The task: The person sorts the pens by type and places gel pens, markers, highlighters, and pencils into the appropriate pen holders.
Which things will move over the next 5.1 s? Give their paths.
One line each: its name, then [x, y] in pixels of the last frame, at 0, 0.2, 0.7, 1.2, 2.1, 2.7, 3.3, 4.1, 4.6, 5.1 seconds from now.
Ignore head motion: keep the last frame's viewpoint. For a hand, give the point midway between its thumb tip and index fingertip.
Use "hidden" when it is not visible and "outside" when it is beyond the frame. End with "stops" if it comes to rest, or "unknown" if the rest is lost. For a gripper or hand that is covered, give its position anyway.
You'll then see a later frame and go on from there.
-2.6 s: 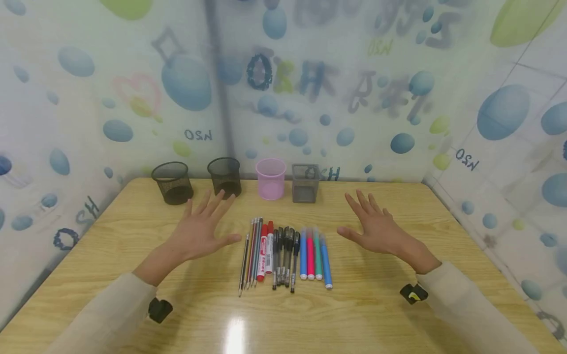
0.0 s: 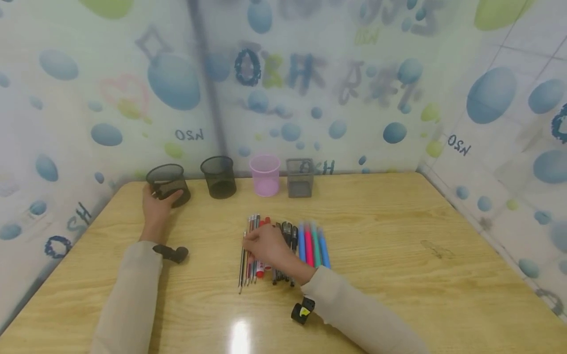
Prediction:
round black mesh pen holder: [168, 185] [168, 189] [171, 196] [178, 201] [182, 202] [182, 203] [182, 203] [183, 204] stops
short black pencil: [243, 263] [243, 263] [241, 263] [240, 264] [239, 264] [240, 262] [238, 249] [240, 200] [237, 185] [217, 180]
left hand: [160, 184] [161, 189] [163, 195] [171, 198] [176, 200] [177, 202] [178, 202] [179, 203] stops
right hand: [238, 242] [239, 243] [235, 249] [231, 253] [238, 245] [236, 242] [231, 240] [239, 194] [238, 179] [222, 172]

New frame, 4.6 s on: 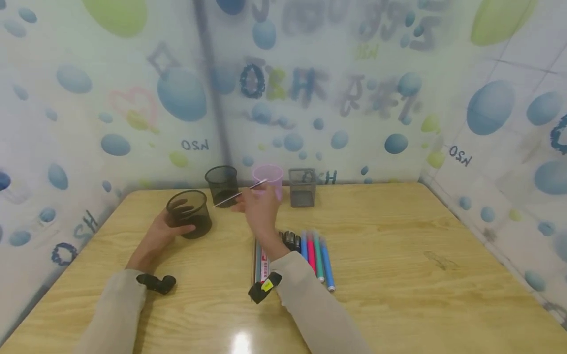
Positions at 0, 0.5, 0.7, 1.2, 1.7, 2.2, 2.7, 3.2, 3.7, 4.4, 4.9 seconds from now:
short black pencil: [241, 193] [221, 188] [217, 189] [207, 194] [198, 205] [194, 210] stops
right hand: [242, 187] [226, 180] [220, 181] [207, 188] [202, 193] [198, 196] [197, 200] [197, 200] [204, 195] [226, 203] [235, 218]

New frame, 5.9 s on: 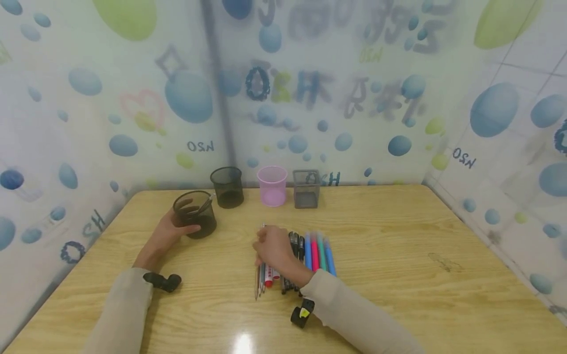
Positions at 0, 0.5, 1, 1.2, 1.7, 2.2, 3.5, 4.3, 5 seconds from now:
yellow wooden pencil: [257, 269] [257, 269] [255, 266] [255, 266] [253, 266] [251, 266] [245, 247] [244, 214] [232, 198]
right hand: [250, 237] [249, 239] [246, 241] [246, 247] [244, 251] [243, 252] [239, 234] [243, 204] [239, 186]

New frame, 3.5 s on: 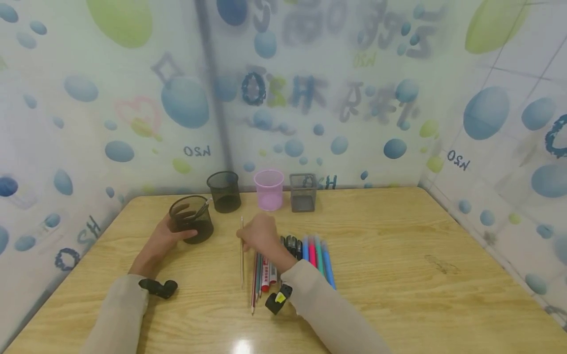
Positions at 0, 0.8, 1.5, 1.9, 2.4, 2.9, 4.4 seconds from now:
yellow wooden pencil: [242, 251] [241, 218] [229, 202] [224, 194] [215, 196] [207, 204] [201, 209]
right hand: [236, 238] [240, 208] [235, 190] [232, 182] [220, 182] [211, 189] [210, 196]

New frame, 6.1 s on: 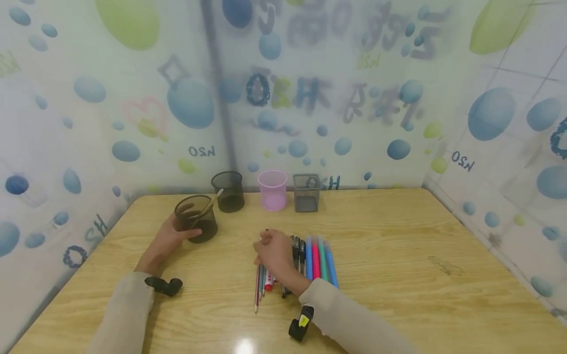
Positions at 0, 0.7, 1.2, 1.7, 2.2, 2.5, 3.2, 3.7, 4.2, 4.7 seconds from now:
red striped pencil: [258, 278] [257, 275] [255, 276] [254, 276] [250, 275] [251, 276] [246, 243] [247, 213] [234, 194] [223, 194]
right hand: [253, 238] [250, 244] [245, 254] [245, 257] [247, 256] [246, 255] [244, 223] [253, 198] [246, 181] [233, 179]

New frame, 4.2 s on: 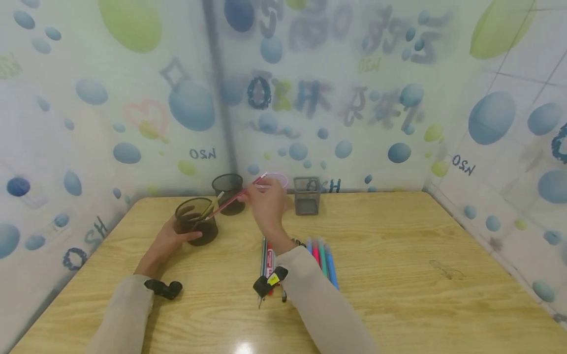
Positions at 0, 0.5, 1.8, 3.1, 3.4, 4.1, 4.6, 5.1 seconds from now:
red striped pencil: [235, 197] [224, 196] [209, 208] stops
right hand: [246, 183] [234, 182] [212, 201] [228, 211] [242, 218] [262, 235] [256, 245] [251, 247]

